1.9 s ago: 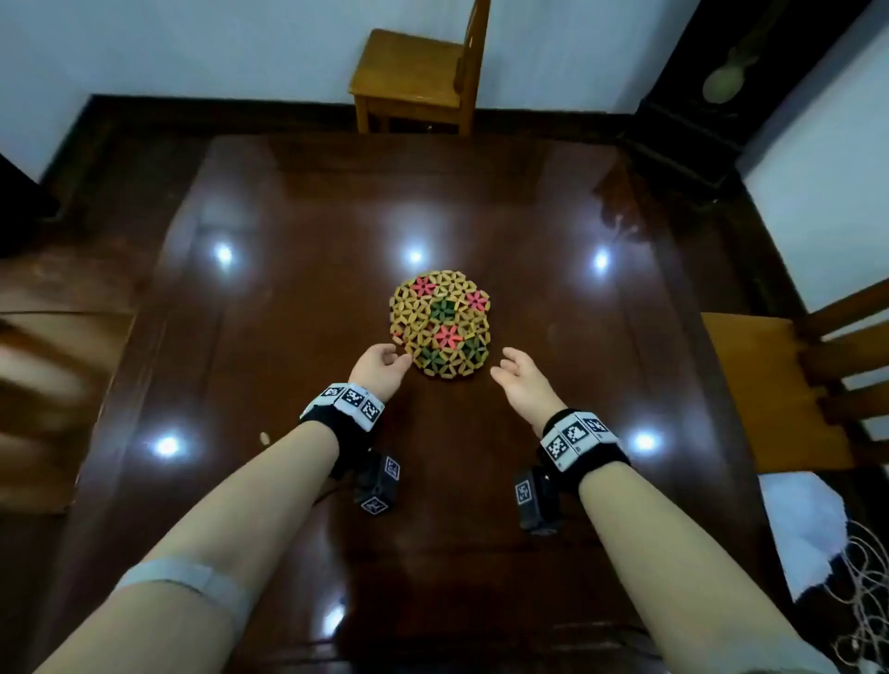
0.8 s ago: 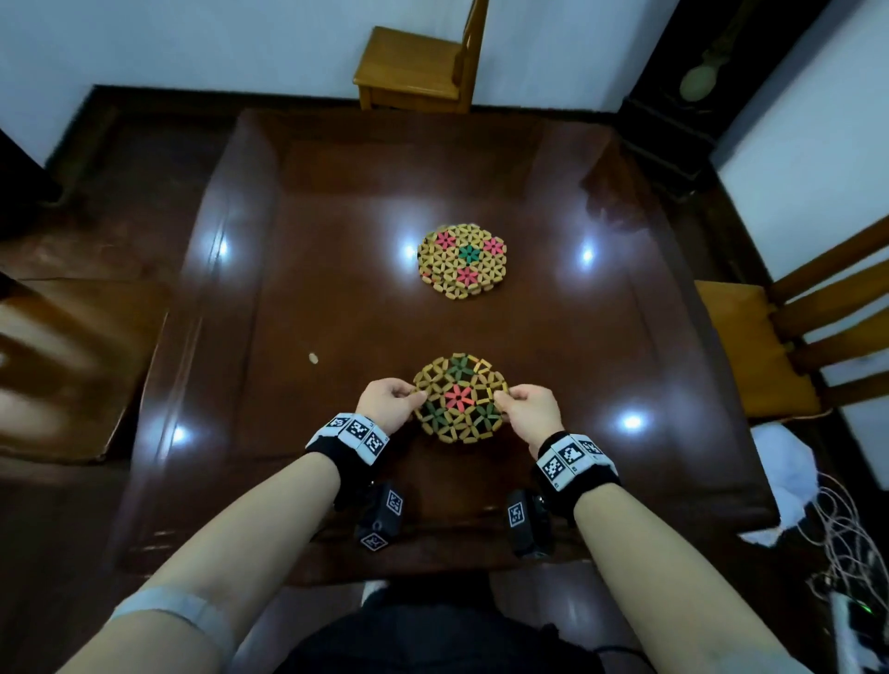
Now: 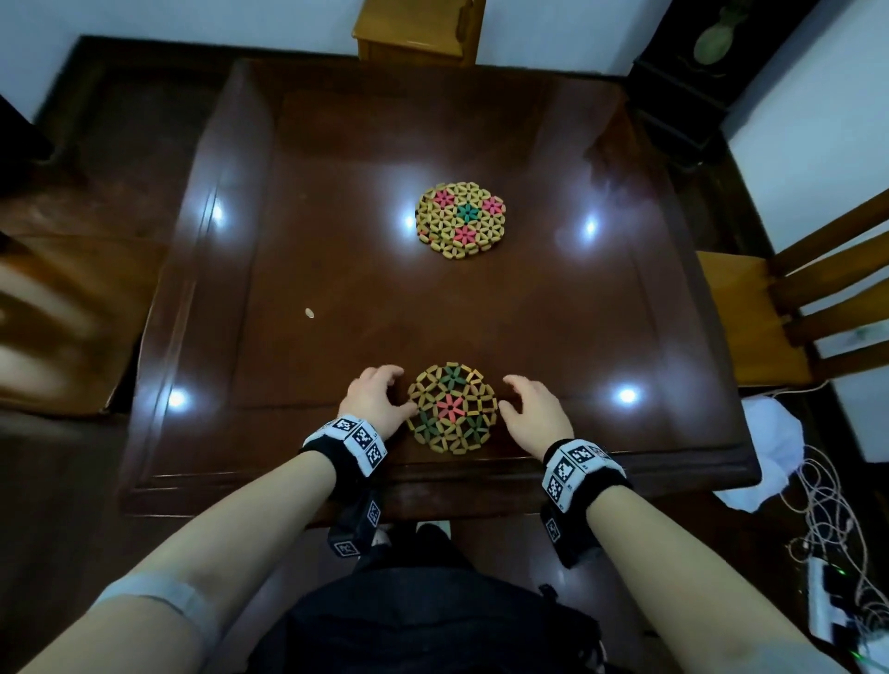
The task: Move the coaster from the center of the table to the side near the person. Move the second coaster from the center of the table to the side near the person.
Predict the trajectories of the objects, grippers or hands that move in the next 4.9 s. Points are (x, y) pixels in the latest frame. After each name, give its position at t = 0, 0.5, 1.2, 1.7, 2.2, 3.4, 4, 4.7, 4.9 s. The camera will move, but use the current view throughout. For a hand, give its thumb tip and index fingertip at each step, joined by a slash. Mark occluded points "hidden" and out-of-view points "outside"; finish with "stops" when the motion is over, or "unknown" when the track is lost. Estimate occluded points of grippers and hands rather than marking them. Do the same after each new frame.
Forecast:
left hand: (417, 401)/(402, 369) (434, 431)/(433, 381) (438, 435)/(437, 382) (442, 435)/(443, 383) (440, 426)/(431, 370) (78, 393)/(100, 394) (193, 264)/(190, 266) (284, 236)/(288, 231) (311, 210)/(313, 210)
right hand: (502, 399)/(505, 375) (477, 431)/(472, 385) (480, 433)/(476, 388) (485, 434)/(482, 389) (487, 425)/(488, 380) (208, 425)/(225, 400) (264, 324)/(254, 326) (311, 309)/(306, 306) (339, 287)/(329, 283)

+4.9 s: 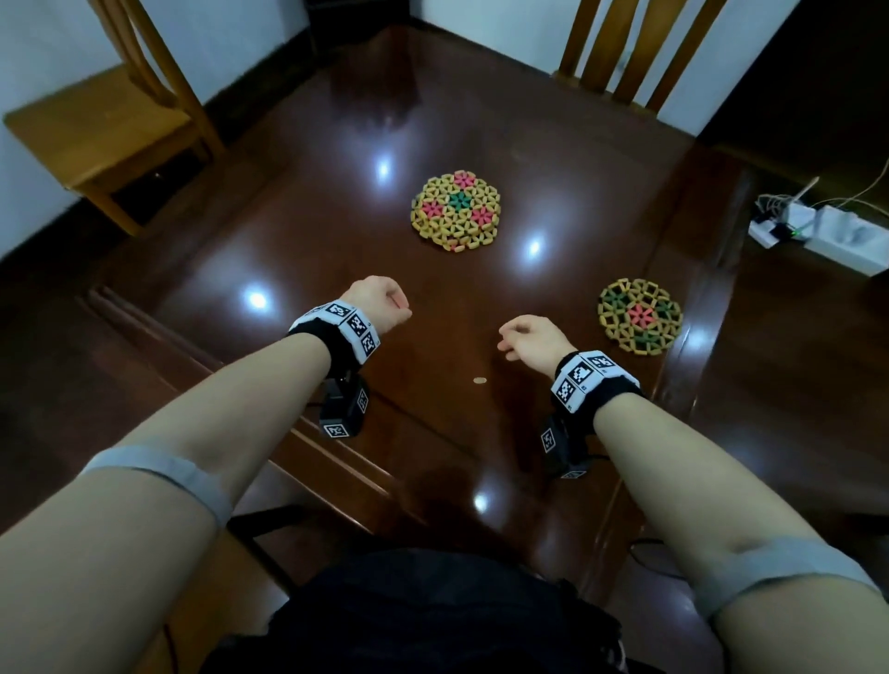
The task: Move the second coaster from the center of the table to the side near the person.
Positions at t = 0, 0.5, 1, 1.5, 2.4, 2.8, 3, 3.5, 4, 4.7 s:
hexagonal wooden coaster with green center and pink flowers: (458, 206) (458, 206) (459, 202) (444, 243) (381, 383) (355, 375) (344, 375) (332, 374) stops
left hand: (409, 310)/(406, 309) (427, 215)/(417, 193) (435, 220)/(421, 191) (413, 213)/(404, 191) (354, 401)/(376, 356) (330, 384)/(365, 348) (314, 378)/(348, 342) (302, 378)/(335, 343) (303, 378)/(337, 340) (402, 234)/(405, 215)
right hand: (505, 331)/(495, 337) (479, 229)/(491, 228) (473, 209)/(497, 210) (479, 227)/(478, 219) (391, 405)/(411, 360) (354, 397)/(394, 354) (342, 396)/(381, 354) (330, 397)/(365, 356) (327, 396)/(364, 354) (454, 267)/(464, 264)

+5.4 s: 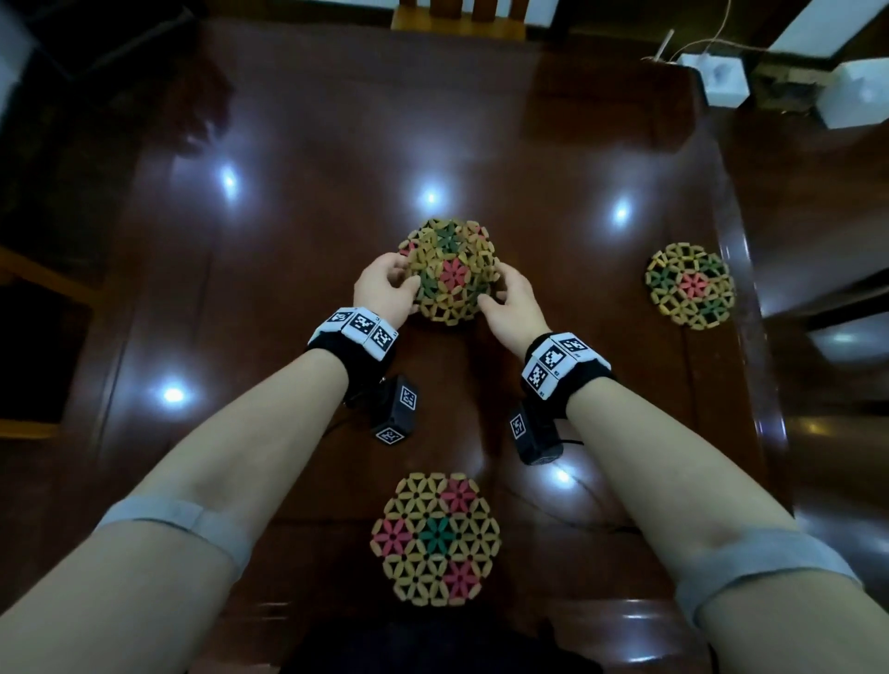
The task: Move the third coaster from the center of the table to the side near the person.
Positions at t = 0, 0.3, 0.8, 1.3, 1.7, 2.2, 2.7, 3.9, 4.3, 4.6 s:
round wooden coaster with pink center and green flowers: (453, 274) (430, 314) (288, 400) (138, 463) outside outside (50, 313) (198, 268) (199, 264) (203, 248)
left hand: (415, 278)/(415, 271) (377, 306)/(382, 297) (212, 404)/(222, 395) (40, 478)/(49, 469) outside outside outside (190, 226)/(237, 222) (165, 236)/(227, 237) (177, 216)/(231, 227)
right hand: (479, 294)/(495, 262) (464, 304)/(485, 294) (323, 373)/(328, 376) (157, 446)/(187, 423) (18, 475)/(43, 450) outside/(14, 387) (68, 305)/(99, 308) (182, 298)/(230, 307) (152, 284)/(225, 292) (158, 264)/(221, 280)

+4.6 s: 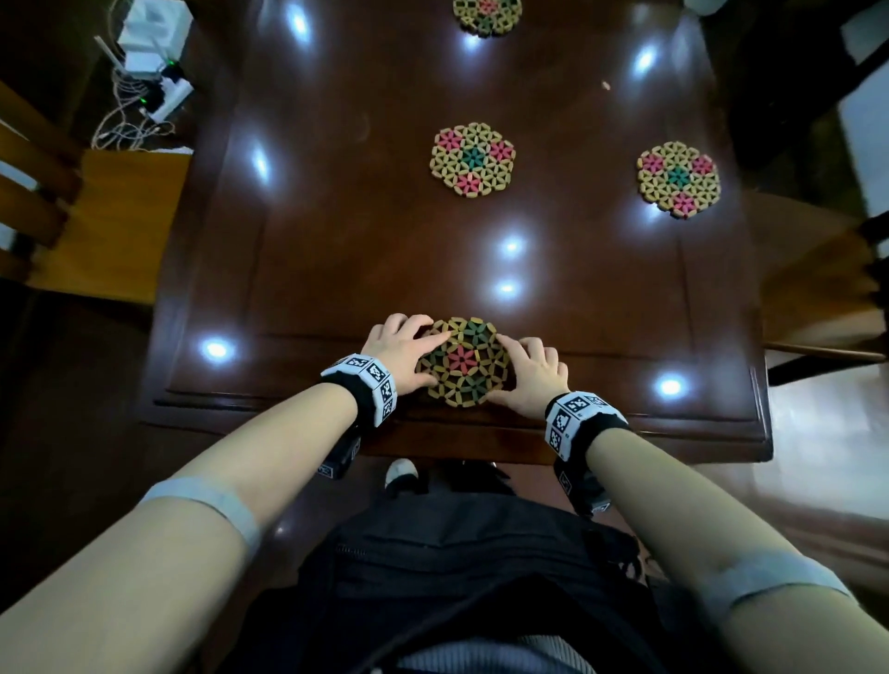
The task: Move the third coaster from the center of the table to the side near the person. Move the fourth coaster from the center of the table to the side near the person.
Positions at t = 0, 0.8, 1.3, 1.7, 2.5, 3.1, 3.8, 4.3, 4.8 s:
hexagonal wooden coaster with green center and pink flowers: (472, 158) (472, 158) (472, 158) (472, 158) (472, 158) (472, 159) (457, 206) (397, 194) (293, 280)
left hand: (437, 377)/(447, 328) (422, 370)/(436, 329) (421, 369)/(434, 327) (430, 370)/(438, 327) (435, 282)/(437, 269) (448, 196)/(434, 176) (440, 201)/(420, 196) (370, 191)/(363, 178) (241, 297)/(226, 282)
right hand: (487, 390)/(501, 332) (477, 388)/(495, 341) (477, 385)/(492, 338) (486, 382)/(496, 333) (510, 314)/(510, 287) (492, 197)/(485, 171) (498, 226)/(477, 226) (437, 221)/(448, 237) (301, 308)/(340, 302)

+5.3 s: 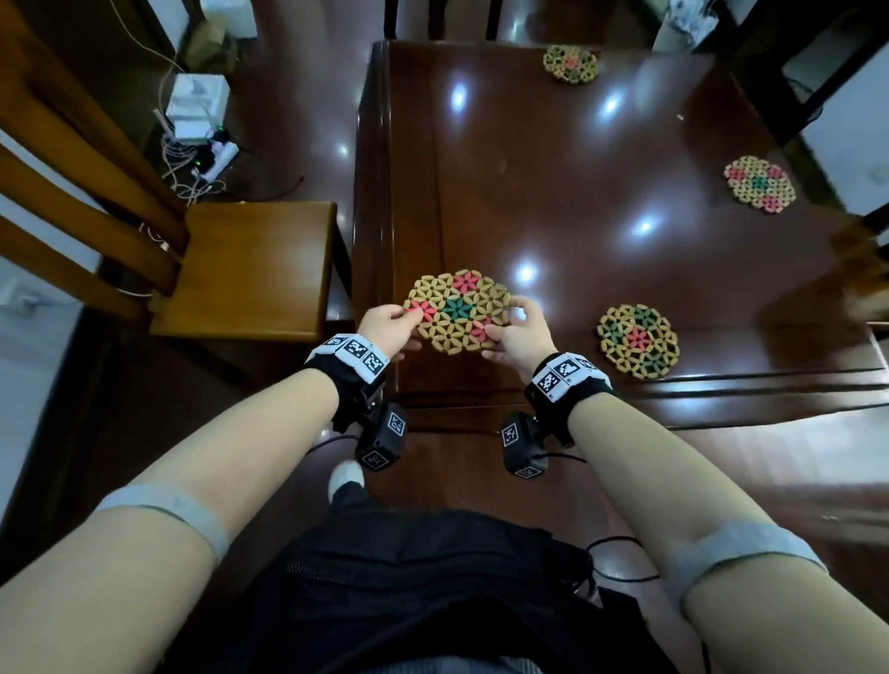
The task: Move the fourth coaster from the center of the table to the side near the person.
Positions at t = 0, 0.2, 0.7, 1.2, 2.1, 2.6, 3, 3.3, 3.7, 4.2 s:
hexagonal wooden coaster with green center and pink flowers: (457, 310) (409, 274) (352, 193) (419, 169) (439, 164) (431, 168) (425, 170) stops
left hand: (421, 304)/(423, 312) (378, 266)/(373, 265) (335, 186)/(334, 188) (401, 166)/(404, 161) (433, 168)/(434, 162) (418, 163)/(442, 169) (411, 163)/(433, 174) stops
right hand: (486, 328)/(502, 302) (445, 292)/(455, 265) (373, 224)/(399, 203) (441, 204)/(460, 195) (448, 201)/(467, 200) (439, 217)/(464, 199) (431, 225)/(450, 203) stops

